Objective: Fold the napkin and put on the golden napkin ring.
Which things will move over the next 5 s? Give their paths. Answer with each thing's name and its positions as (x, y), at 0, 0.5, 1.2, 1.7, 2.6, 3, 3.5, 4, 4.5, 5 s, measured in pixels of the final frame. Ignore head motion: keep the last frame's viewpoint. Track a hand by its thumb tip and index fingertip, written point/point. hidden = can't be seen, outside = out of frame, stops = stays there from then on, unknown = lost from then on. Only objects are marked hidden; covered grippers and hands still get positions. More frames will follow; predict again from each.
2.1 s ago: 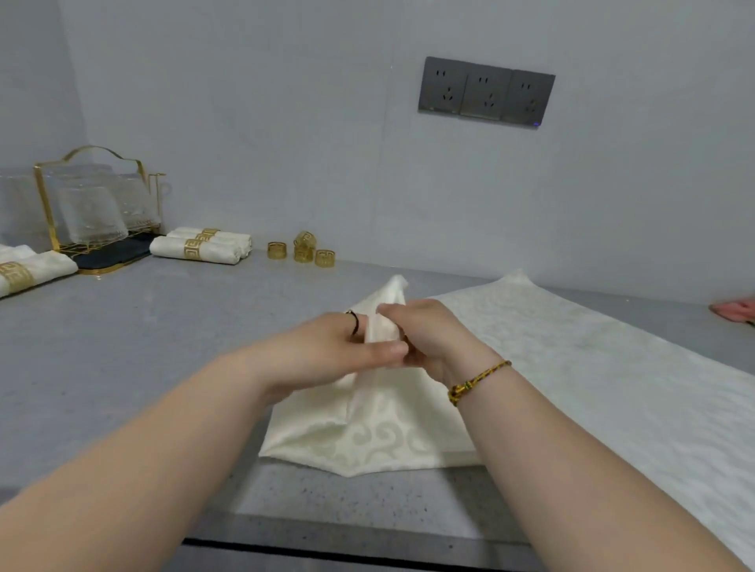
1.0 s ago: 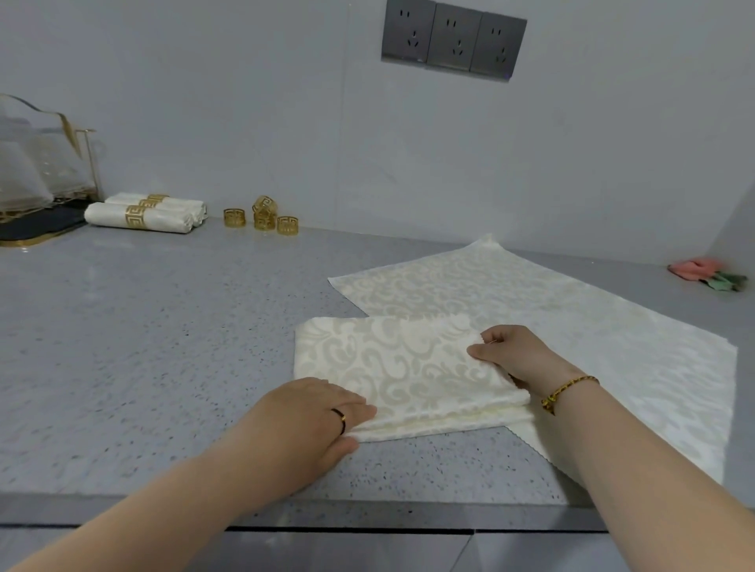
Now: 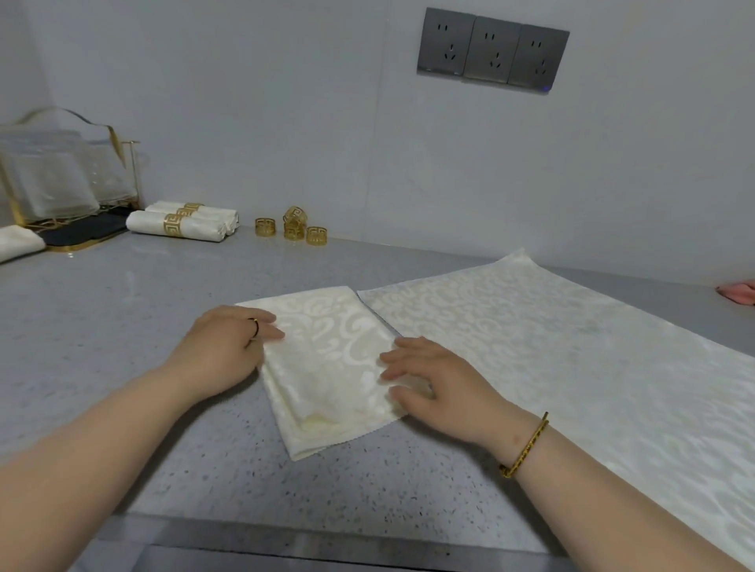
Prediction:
cream patterned napkin: (330, 366) (340, 369) (350, 363) (348, 355) (354, 353) (355, 345) (355, 341) (355, 343) (356, 358) (358, 356)
left hand: (260, 328)/(288, 321) (295, 462)/(299, 477) (301, 465)/(303, 425) (304, 372)/(278, 384) (300, 399)/(310, 378) (301, 335)/(289, 340) (309, 330)/(309, 314) (312, 366)/(321, 347) (304, 343)/(301, 336) (319, 380)/(339, 326)
right hand: (387, 383)/(372, 368) (375, 430)/(358, 383) (414, 383)/(417, 399) (394, 364)/(402, 363) (404, 395)/(392, 371) (415, 349)/(418, 361) (417, 356)/(403, 347) (414, 361)/(394, 352) (408, 352)/(414, 338) (405, 378)/(397, 348)

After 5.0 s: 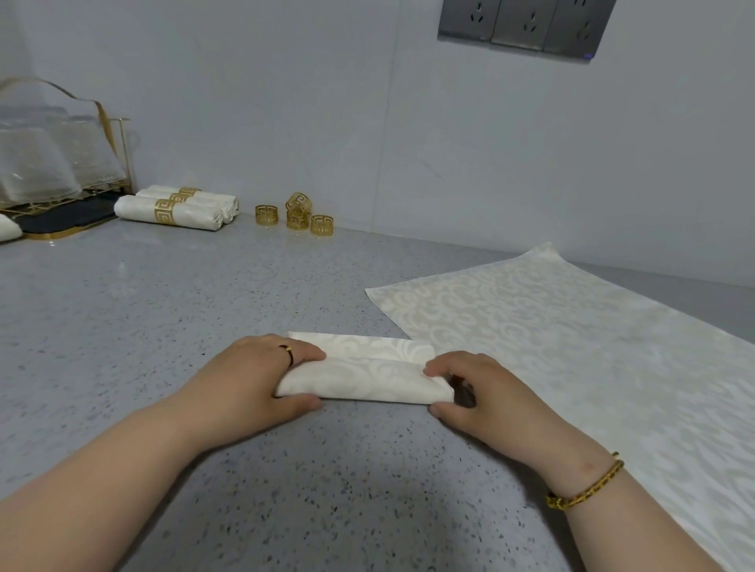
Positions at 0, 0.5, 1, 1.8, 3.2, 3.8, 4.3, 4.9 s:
cream patterned napkin: (366, 373) (359, 398) (363, 386) (375, 386) (310, 365) (174, 316) (175, 319) (171, 313)
left hand: (316, 409)/(343, 334) (315, 401)/(341, 361) (326, 341)/(315, 343) (360, 415)/(369, 402) (417, 371)/(410, 348) (279, 291)/(274, 274) (283, 295)/(284, 279) (274, 300)/(277, 304)
right hand: (421, 399)/(412, 362) (429, 391)/(432, 399) (419, 357)/(431, 362) (432, 401)/(418, 405) (413, 360)/(412, 356) (415, 331)/(402, 333) (320, 235)/(322, 215) (319, 225)/(319, 231)

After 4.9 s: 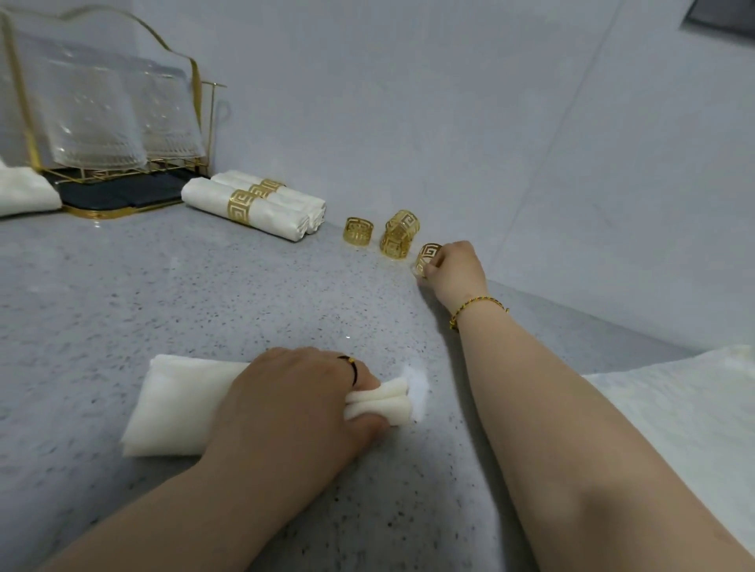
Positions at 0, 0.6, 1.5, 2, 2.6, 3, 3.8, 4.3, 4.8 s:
cream patterned napkin: (224, 401) (266, 453) (342, 569) (359, 563) outside outside outside outside (321, 344)
golden napkin ring: (427, 261) (603, 562) outside outside outside outside outside outside (344, 354)
left hand: (406, 418)/(393, 407) (468, 442)/(462, 410) (550, 571)/(582, 561) outside/(602, 465) outside/(538, 517) outside/(515, 500) outside/(485, 522) (367, 486)/(323, 379) (139, 338)/(154, 327)
right hand: (433, 260)/(429, 268) (577, 560)/(611, 476) outside/(602, 530) outside/(522, 493) (589, 542)/outside (616, 523)/(617, 498) outside/(495, 557) outside/(491, 539) (337, 373)/(362, 330)

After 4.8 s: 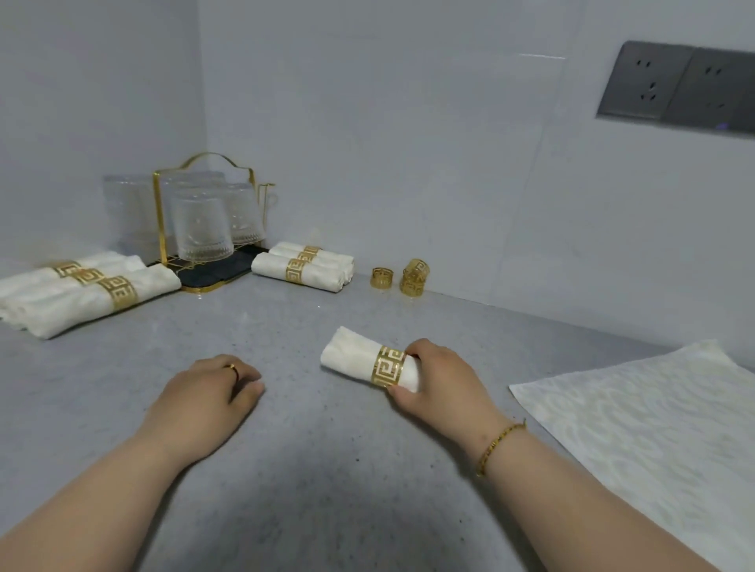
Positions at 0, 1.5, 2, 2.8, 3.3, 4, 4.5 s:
cream patterned napkin: (373, 362) (282, 276) (292, 283) stops
golden napkin ring: (388, 367) (282, 280) stops
cream patterned napkin: (672, 442) (672, 442) (672, 442) outside outside outside (683, 469)
left hand: (267, 368)/(267, 362) (271, 363)/(275, 347) (270, 371)/(267, 353) (515, 474)/(510, 456) (597, 505)/(575, 424) (572, 523)/(578, 551) (513, 480)/(547, 490)
right hand: (385, 379)/(397, 351) (285, 292)/(303, 264) (387, 388)/(398, 357) (700, 520)/(691, 538) (747, 493)/outside outside/(635, 512) outside

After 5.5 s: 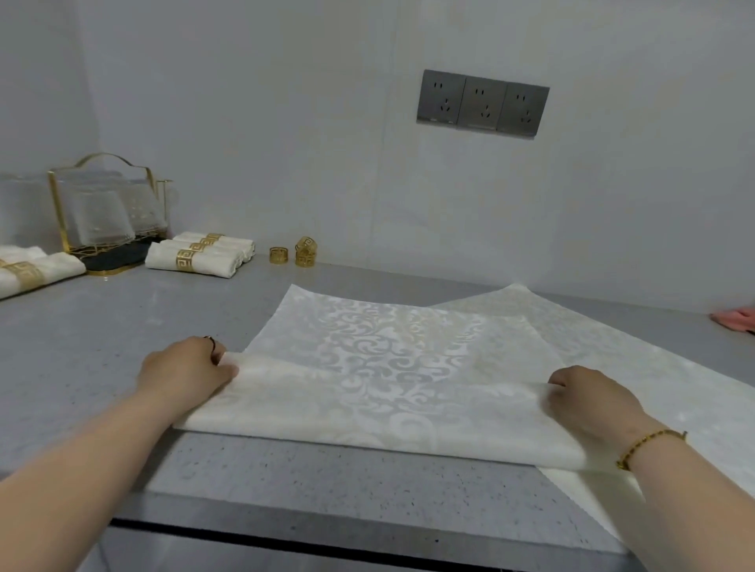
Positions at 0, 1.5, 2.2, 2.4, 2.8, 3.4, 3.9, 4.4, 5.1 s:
cream patterned napkin: (395, 377) (395, 376) (398, 370) (398, 370) (398, 370) (398, 370) (379, 371) (379, 357) (408, 377)
left hand: (235, 355)/(219, 362) (332, 381)/(341, 342) (336, 388)/(333, 349) (341, 387)/(333, 352) (366, 361)/(350, 339) (367, 350)/(361, 328) (366, 350)/(361, 324) (369, 347)/(361, 318) (240, 393)/(265, 370)
right hand: (562, 392)/(554, 408) (554, 369)/(552, 355) (407, 397)/(410, 365) (483, 371)/(488, 352) (489, 364)/(494, 349) (444, 324)/(449, 311) (424, 305)/(417, 301) (422, 283)/(416, 281) (488, 474)/(483, 435)

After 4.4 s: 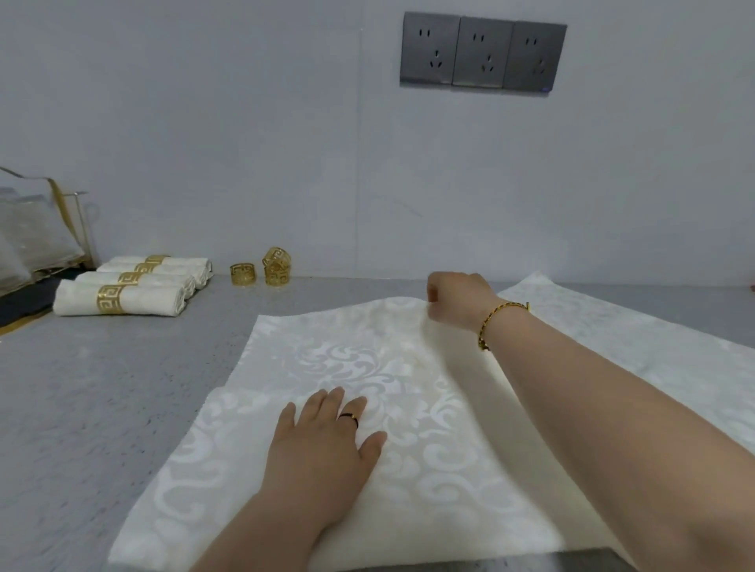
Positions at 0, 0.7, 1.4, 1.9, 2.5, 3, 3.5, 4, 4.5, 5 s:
cream patterned napkin: (395, 419) (457, 478) (465, 493) (453, 500) (458, 483) (441, 477) (449, 504) (337, 559) outside (505, 515)
left hand: (381, 412)/(363, 363) (184, 535)/(219, 496) (177, 543)/(211, 511) (177, 561)/(223, 519) (356, 496)/(321, 396) (246, 440)/(226, 429) (228, 526)/outside outside (380, 422)/(342, 465) outside/(451, 440)
right hand: (438, 298)/(429, 296) outside/(587, 557) (505, 507)/(499, 440) (371, 500)/(387, 418) (420, 523)/(383, 417) (407, 525)/(381, 421) (371, 508)/(381, 424) (250, 556)/(278, 498) (404, 320)/(370, 370) (534, 396)/(581, 408)

